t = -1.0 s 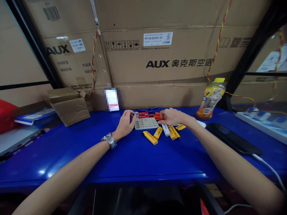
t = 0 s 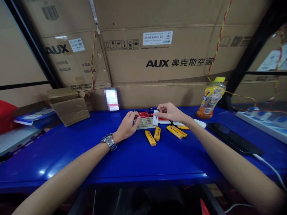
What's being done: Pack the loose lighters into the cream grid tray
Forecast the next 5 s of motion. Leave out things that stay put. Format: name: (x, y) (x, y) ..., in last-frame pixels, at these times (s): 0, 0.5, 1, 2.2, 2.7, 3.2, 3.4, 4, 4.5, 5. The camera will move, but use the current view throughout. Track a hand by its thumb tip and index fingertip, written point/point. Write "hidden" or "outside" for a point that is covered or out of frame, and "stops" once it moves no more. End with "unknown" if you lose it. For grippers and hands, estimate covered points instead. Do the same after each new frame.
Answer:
white lighter: (156, 118) (138, 115) (132, 120) (135, 117) (136, 119) (136, 114) (136, 114) (136, 114) hidden hidden
white lighter: (164, 122) hidden hidden hidden hidden (150, 123) (141, 119) (133, 121) (132, 117) (135, 117)
left hand: (139, 118)/(140, 117) (141, 117)/(139, 119) (138, 117)/(132, 123) (134, 115)/(134, 117) (135, 119)/(134, 119) (148, 126)/(146, 119) (144, 123)/(143, 123) (140, 119)/(132, 126) (138, 115)/(132, 121) (135, 114)/(135, 117)
right hand: (154, 116)/(159, 116) (148, 116)/(147, 113) (152, 119)/(152, 119) (156, 118)/(156, 120) (161, 124)/(158, 122) (149, 117)/(151, 114) (142, 118)/(144, 115) (150, 118)/(150, 119) (151, 119)/(150, 120) (154, 116)/(154, 118)

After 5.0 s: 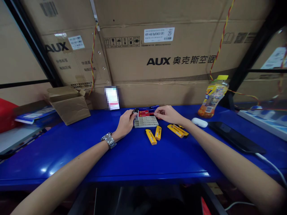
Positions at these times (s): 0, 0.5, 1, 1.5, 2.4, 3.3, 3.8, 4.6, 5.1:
white lighter: (182, 121) (182, 122) (182, 122) (170, 116) (134, 114) (131, 115) (136, 115) (137, 117) (138, 117)
left hand: (135, 113)/(136, 116) (135, 114)/(134, 119) (137, 120)/(134, 123) (140, 117)/(137, 122) (137, 112)/(134, 121) (137, 111)/(132, 119) (137, 113)/(136, 116) (137, 117)/(135, 122) (142, 123)/(135, 124)
right hand: (154, 114)/(155, 117) (158, 113)/(158, 115) (179, 119)/(173, 118) (166, 115)/(167, 112) (151, 117)/(153, 119) (152, 118)/(153, 120) (159, 114)/(160, 116) (181, 122)/(177, 122) (178, 124)/(174, 122)

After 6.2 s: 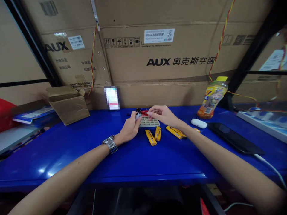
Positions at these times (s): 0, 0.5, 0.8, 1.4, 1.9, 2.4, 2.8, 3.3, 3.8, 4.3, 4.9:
yellow lighter: (151, 137) (151, 137) (151, 137) (151, 137) (151, 137) (152, 140) (146, 122) (139, 118) (134, 118) (135, 122) (136, 122)
left hand: (141, 118)/(140, 119) (138, 117)/(132, 123) (137, 118)/(133, 122) (138, 114)/(136, 117) (138, 116)/(136, 121) (140, 119)/(134, 127) (142, 119)/(139, 128) (141, 117)/(142, 119) (138, 114)/(138, 122) (139, 122)/(134, 116) (142, 124)/(135, 117)
right hand: (148, 114)/(148, 115) (150, 117)/(152, 119) (150, 118)/(152, 120) (150, 119)/(152, 120) (150, 120)/(151, 122) (144, 136)/(156, 135) (146, 124)/(150, 125) (145, 124)/(145, 125) (146, 125)/(149, 128) stops

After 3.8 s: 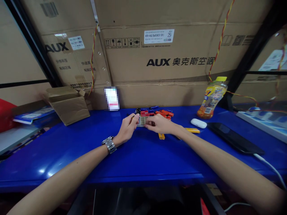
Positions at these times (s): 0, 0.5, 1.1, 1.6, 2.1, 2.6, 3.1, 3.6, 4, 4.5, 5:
cream grid tray: (143, 121) (143, 121) (143, 121) (143, 121) (143, 121) (149, 123) (154, 127) (154, 127) (151, 125) stops
white lighter: (138, 118) (138, 118) (138, 118) (138, 118) (138, 118) (139, 121) (144, 124) (144, 125) (141, 122) stops
yellow lighter: (134, 118) (135, 122) (136, 122) (141, 125) (152, 111) (148, 113) (149, 115) (148, 116) (144, 113) stops
yellow lighter: (161, 136) (161, 136) (161, 136) (161, 136) (161, 136) (161, 136) (161, 136) (161, 136) (161, 136) (161, 139) (156, 127)
left hand: (138, 115)/(138, 122) (139, 122)/(134, 116) (142, 124)/(135, 117) (144, 129)/(141, 118) (139, 120)/(132, 111) (142, 125)/(139, 114) (147, 129)/(142, 115) (147, 131)/(141, 114) (144, 128)/(137, 111) stops
right hand: (146, 126)/(149, 128) (147, 126)/(149, 129) (146, 126)/(148, 129) (142, 126)/(142, 125) (152, 108)/(154, 109) (150, 112)/(149, 111) (151, 111)/(149, 112) (151, 118)/(149, 121) (150, 120)/(147, 116) (169, 139)/(162, 135) (154, 126)/(156, 123)

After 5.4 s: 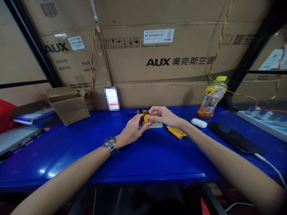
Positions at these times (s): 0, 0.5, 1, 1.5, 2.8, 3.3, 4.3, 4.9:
yellow lighter: (147, 119) (140, 119) (137, 122) (139, 121) (145, 115) stops
yellow lighter: (175, 132) (175, 132) (175, 132) (175, 132) (175, 132) (174, 132) (140, 119) (137, 119)
left hand: (149, 124)/(145, 120) (145, 118)/(140, 124) (143, 122)/(136, 127) (143, 123)/(137, 125) (140, 119)/(138, 123) (142, 122)/(139, 127) (144, 125)/(145, 123) (140, 124)/(139, 122)
right hand: (148, 119)/(150, 116) (150, 115)/(152, 116) (150, 118)/(152, 118) (148, 125)/(148, 124) (147, 113)/(148, 116) (162, 127)/(167, 124) (143, 120)/(147, 122) (145, 119)/(148, 124)

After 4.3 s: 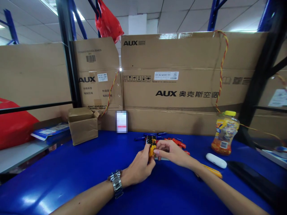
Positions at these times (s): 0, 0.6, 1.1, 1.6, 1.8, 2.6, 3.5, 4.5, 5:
yellow lighter: (152, 151) (148, 150) (147, 153) (147, 154) (148, 155) (159, 146) (156, 148) stops
yellow lighter: hidden hidden hidden hidden hidden hidden hidden (194, 169) (167, 158)
left hand: (154, 156)/(155, 154) (149, 154)/(149, 152) (153, 151)/(148, 158) (152, 155)/(148, 157) (152, 156)/(148, 156) (146, 153)/(145, 144) (148, 153)/(147, 145) (148, 154)/(148, 147) (156, 156)/(154, 152)
right hand: (154, 151)/(157, 153) (155, 150)/(158, 155) (155, 152)/(158, 157) (155, 154)/(157, 158) (153, 155)/(154, 157) (160, 142)/(161, 140) (157, 145)/(153, 142) (185, 165)/(185, 159) (164, 151)/(166, 150)

